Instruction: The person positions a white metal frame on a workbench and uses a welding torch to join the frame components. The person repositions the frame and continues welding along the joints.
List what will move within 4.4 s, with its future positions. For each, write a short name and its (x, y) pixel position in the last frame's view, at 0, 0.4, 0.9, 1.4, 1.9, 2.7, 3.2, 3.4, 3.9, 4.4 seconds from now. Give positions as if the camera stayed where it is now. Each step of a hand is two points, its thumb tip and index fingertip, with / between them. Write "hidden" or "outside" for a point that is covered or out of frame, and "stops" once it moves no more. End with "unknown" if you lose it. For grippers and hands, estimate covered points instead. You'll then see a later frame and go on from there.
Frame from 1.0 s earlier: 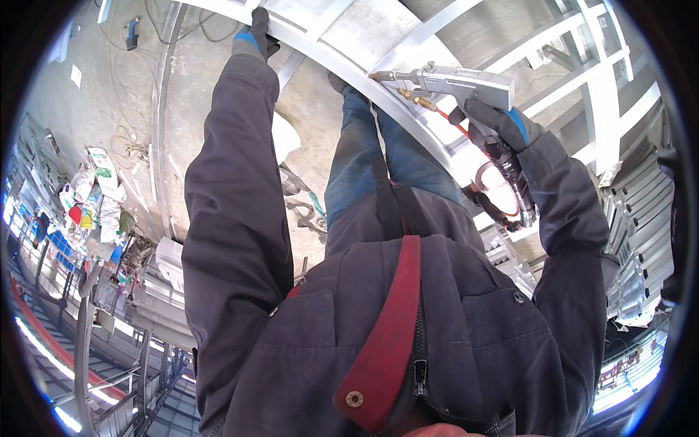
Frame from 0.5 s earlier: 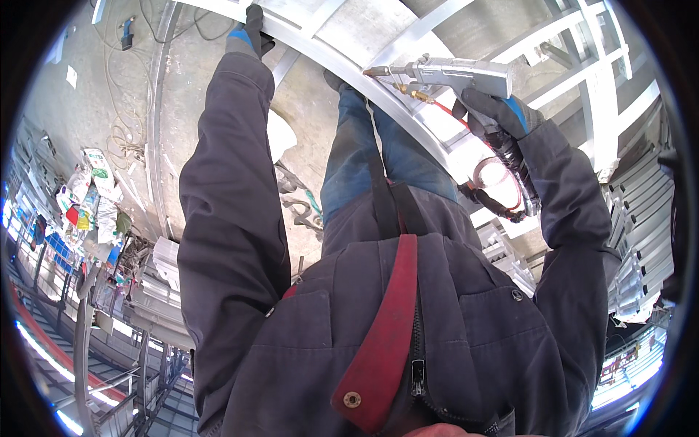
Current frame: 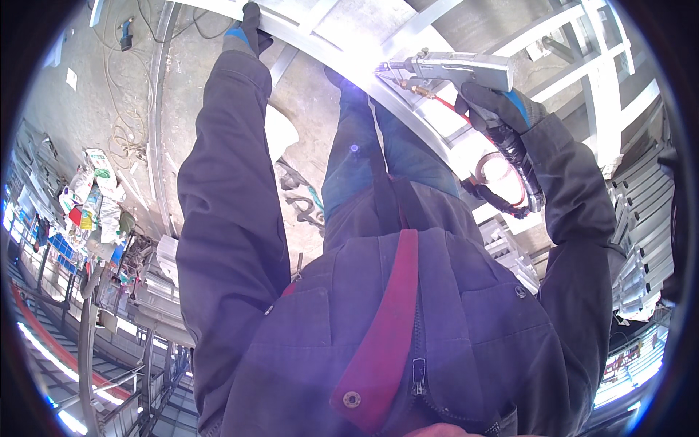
silver handheld welding torch: (463, 70) (465, 71) (468, 77) (511, 135) (501, 127) (498, 128) (499, 128) (500, 130) (503, 134) (549, 169)
left hand: (253, 5)/(259, 17) (252, 6)/(258, 17) (253, 6)/(258, 17) (247, 3)/(255, 11) (246, 4)/(251, 9) (243, 5)/(249, 9) (243, 5)/(251, 9) (243, 5)/(252, 10) (239, 5)/(251, 9) (236, 3)/(252, 11)
right hand: (462, 90)/(457, 97) (465, 89)/(465, 107) (469, 97)/(459, 98) (513, 149)/(500, 130) (505, 148)/(491, 131) (501, 149)/(487, 132) (498, 150)/(488, 141) (499, 152)/(488, 142) (502, 152)/(491, 146) (541, 191)/(527, 176)

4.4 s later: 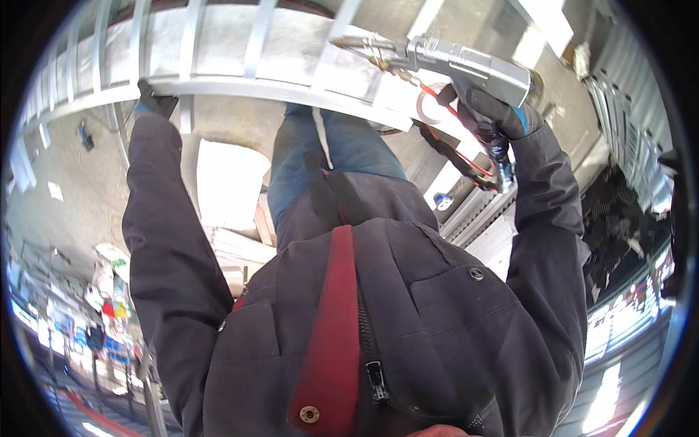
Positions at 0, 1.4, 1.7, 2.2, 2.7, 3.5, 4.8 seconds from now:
silver handheld welding torch: (467, 69) (455, 289) (508, 268) (510, 223) (515, 171) (479, 113) (510, 252)
left hand: (143, 81)/(161, 79) (212, 168)/(203, 155) (221, 172)/(222, 162) (262, 128)/(258, 125) (233, 76)/(246, 83) (251, 83)/(260, 83) (269, 166)/(268, 155)
right hand: (470, 97)/(451, 91) (446, 288)/(441, 283) (480, 264)/(480, 260) (502, 241)/(498, 225) (513, 191)/(501, 177) (483, 133)/(475, 134) (492, 254)/(497, 244)

